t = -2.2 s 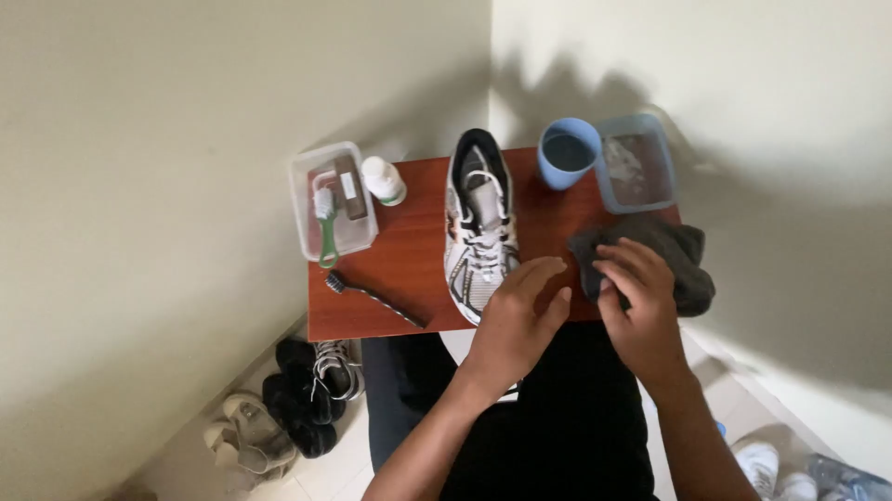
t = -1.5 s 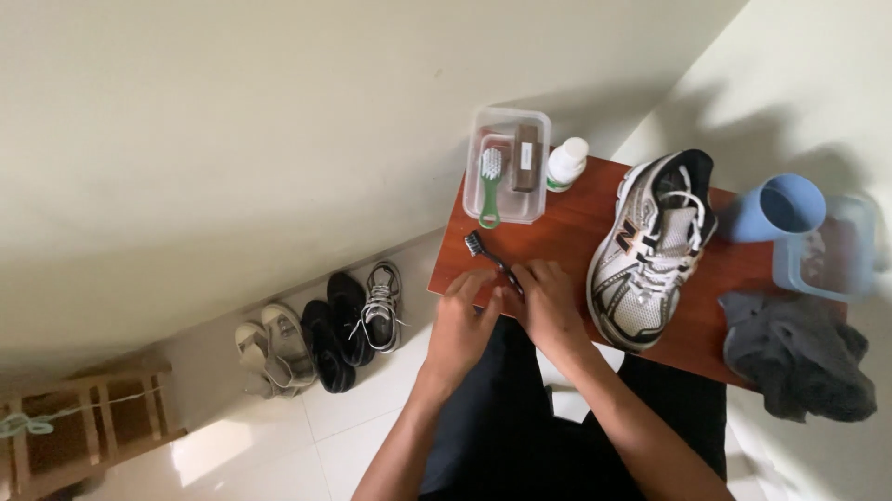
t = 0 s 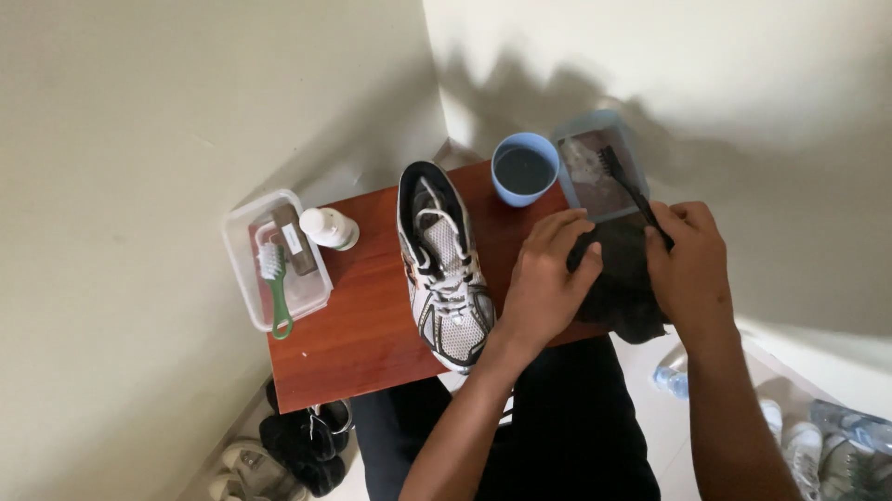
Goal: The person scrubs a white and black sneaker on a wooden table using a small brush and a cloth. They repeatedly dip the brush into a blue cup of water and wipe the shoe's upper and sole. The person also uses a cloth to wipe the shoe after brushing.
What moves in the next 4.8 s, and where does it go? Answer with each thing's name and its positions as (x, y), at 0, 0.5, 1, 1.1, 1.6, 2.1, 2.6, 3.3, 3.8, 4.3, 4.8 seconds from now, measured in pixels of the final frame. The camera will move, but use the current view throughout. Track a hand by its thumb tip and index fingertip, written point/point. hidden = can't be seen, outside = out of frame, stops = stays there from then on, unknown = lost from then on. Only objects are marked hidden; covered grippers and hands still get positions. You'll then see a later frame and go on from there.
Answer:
white and black sneaker: (443, 264) (443, 264) (443, 264) (443, 264) (438, 251) (424, 283) (425, 311) (441, 302) stops
black toothbrush: (641, 203) (600, 155) (623, 153) (621, 156) (573, 293) (535, 309) (529, 307) (426, 423) (437, 404) (422, 441) (436, 412)
left hand: (597, 247)/(593, 224) (594, 220)/(586, 195) (586, 235)/(581, 205) (576, 243)/(570, 211) (502, 299)/(440, 262) (408, 294)/(396, 292) (387, 322)/(383, 320) (404, 301)/(400, 309) (399, 302)/(399, 308) stops
right hand: (655, 232)/(646, 204) (620, 175)/(615, 169) (658, 188)/(638, 177) (653, 192)/(626, 196) (586, 299)/(573, 289) (553, 313)/(539, 311) (560, 281)/(542, 298) (452, 392)/(488, 380) (465, 363)/(508, 356) (449, 400)/(487, 392) (468, 366)/(501, 362)

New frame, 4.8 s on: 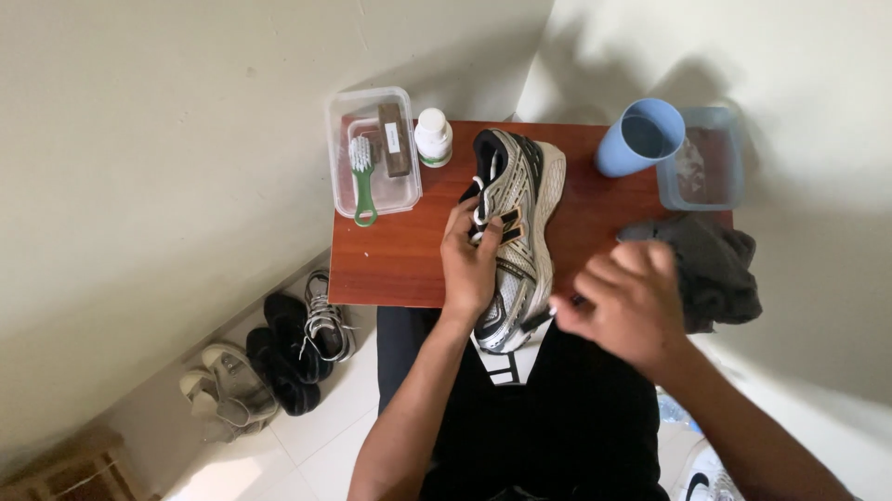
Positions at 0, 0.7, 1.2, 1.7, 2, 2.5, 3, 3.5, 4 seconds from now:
white and black sneaker: (516, 237) (510, 236) (498, 234) (513, 231) stops
black toothbrush: (563, 306) (563, 303) (571, 279) (541, 313) (538, 317) (576, 271) (551, 301) (570, 275) (561, 280)
left hand: (496, 218)/(491, 227) (490, 214)/(486, 225) (515, 248)/(468, 221) (523, 245)/(484, 220) (526, 245)/(488, 219) (515, 246)/(480, 215) (514, 244)/(483, 216) (518, 248)/(485, 219) (521, 247)/(486, 218)
right hand: (559, 293)/(592, 298) (557, 296)/(592, 299) (563, 267)/(607, 275) (531, 301)/(570, 303) (515, 305)/(560, 313) (569, 260)/(608, 268) (535, 291)/(578, 297) (557, 261)/(600, 271) (546, 266)/(592, 274)

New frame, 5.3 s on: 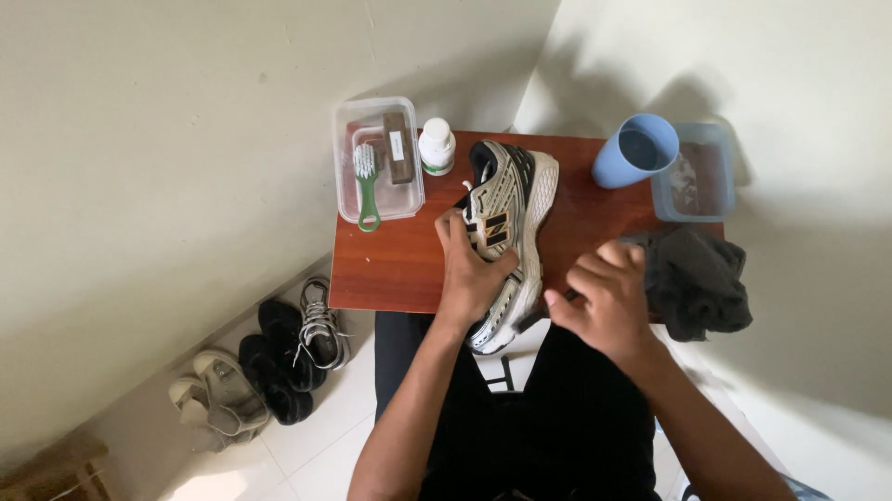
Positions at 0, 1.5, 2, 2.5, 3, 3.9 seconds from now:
black toothbrush: (556, 305) (571, 279) (548, 312) (573, 278) (544, 312) (560, 305)
right hand: (546, 294)/(584, 300) (561, 267)/(600, 272) (533, 301)/(575, 304) (561, 264)/(602, 273) (532, 299)/(569, 307) (553, 291)/(594, 302)

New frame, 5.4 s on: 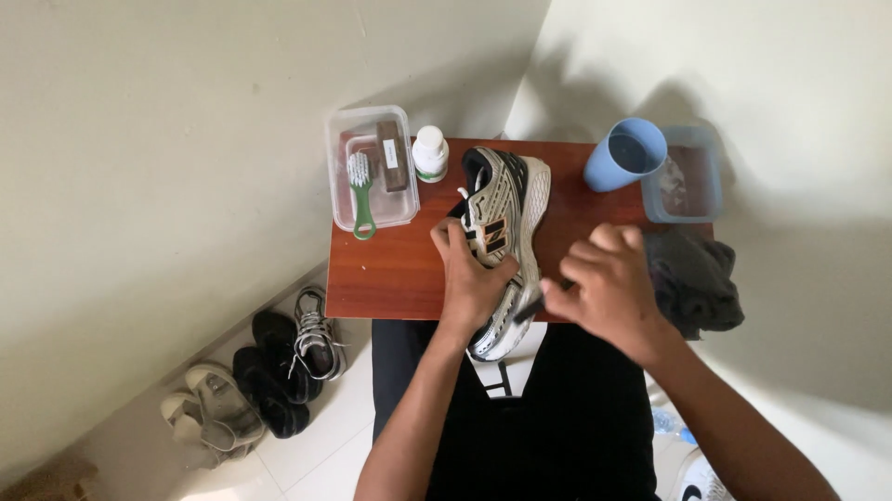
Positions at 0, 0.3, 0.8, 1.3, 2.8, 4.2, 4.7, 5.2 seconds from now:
black toothbrush: (555, 295) (550, 306) (574, 270) (544, 308) (530, 355) (573, 283) (552, 298) (561, 264)
left hand: (511, 260)/(474, 231) (516, 262)/(479, 234) (511, 255)/(465, 214) (493, 239)/(501, 209) (510, 257)/(519, 236) (505, 255)/(511, 232) (503, 256)/(513, 234) (516, 256)/(526, 234)
right hand: (540, 281)/(582, 288) (536, 289)/(574, 295) (565, 257)/(606, 271) (532, 295)/(572, 302) (517, 338)/(550, 340) (563, 268)/(603, 276) (537, 286)/(579, 294) (561, 250)/(595, 260)

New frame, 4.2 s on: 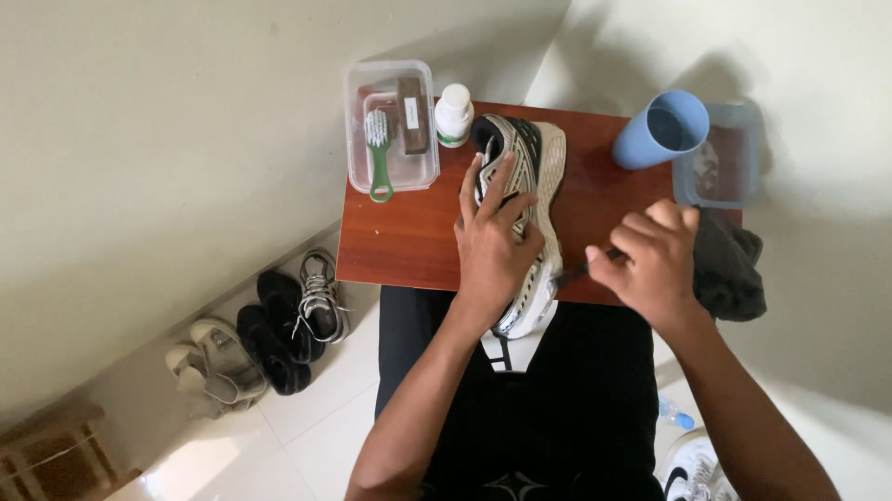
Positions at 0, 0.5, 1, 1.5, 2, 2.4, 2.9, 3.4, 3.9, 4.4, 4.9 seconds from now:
white and black sneaker: (524, 227) (523, 224) (535, 223) (531, 223) (524, 220) (524, 223) (532, 223) (518, 218) (516, 215) (525, 202) (525, 202)
black toothbrush: (594, 263) (570, 277) (582, 243) (585, 271) (569, 282) (570, 285) (591, 253) (609, 239) (655, 184) (735, 149) (723, 138)
left hand: (526, 230)/(535, 206) (524, 231)/(537, 208) (537, 232)/(550, 209) (532, 229)/(542, 208) (521, 222)/(532, 200) (523, 226)/(534, 202) (535, 231)/(548, 210) (517, 216)/(524, 194) (588, 200)/(591, 165) (670, 162)/(675, 129) (660, 153)/(667, 120)
right hand: (586, 248)/(626, 258) (556, 264)/(599, 276) (584, 229)/(618, 241) (579, 258)/(614, 271) (557, 268)/(594, 282) (559, 267)/(598, 281) (585, 237)/(624, 249) (614, 233)/(635, 229) (684, 197)/(676, 182) (728, 144)/(730, 142) (746, 142)/(743, 138)

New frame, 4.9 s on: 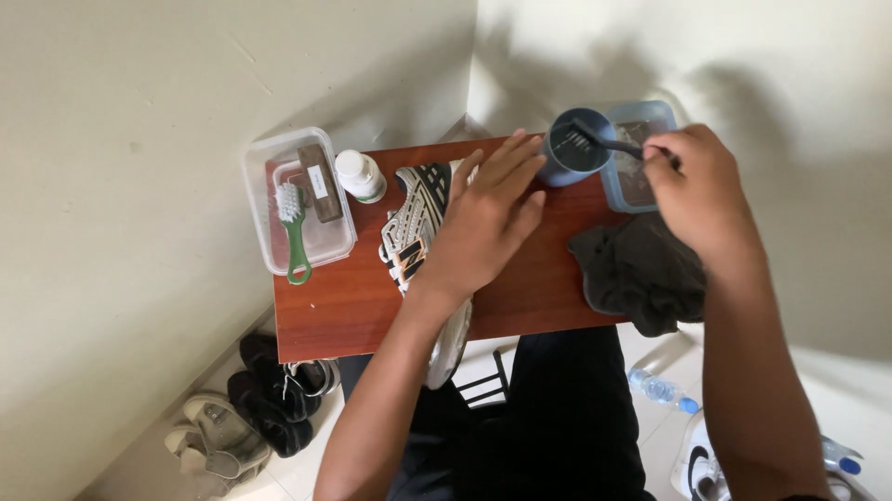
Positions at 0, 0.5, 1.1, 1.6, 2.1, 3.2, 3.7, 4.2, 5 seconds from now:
white and black sneaker: (429, 264) (428, 277) (443, 275) (465, 273) (474, 274) (473, 273) (474, 277) (475, 275) (462, 273)
black toothbrush: (627, 149) (503, 291) (492, 343) (533, 284) (529, 336) (548, 304) (527, 357) (512, 373) (532, 316)
left hand: (544, 197)/(546, 159) (441, 280)/(445, 247) (455, 280)/(472, 260) (478, 284)/(496, 271) (490, 281)/(506, 272) (491, 281)/(506, 279) (498, 283)/(507, 284) (499, 284)/(510, 280) (474, 281)/(492, 273)
right hand: (649, 151)/(647, 145) (500, 281)/(539, 290) (478, 328)/(523, 325) (531, 265)/(571, 276) (516, 319)/(556, 320) (547, 287)/(586, 301) (522, 337)/(561, 348) (511, 350)/(548, 362) (518, 297)/(555, 314)

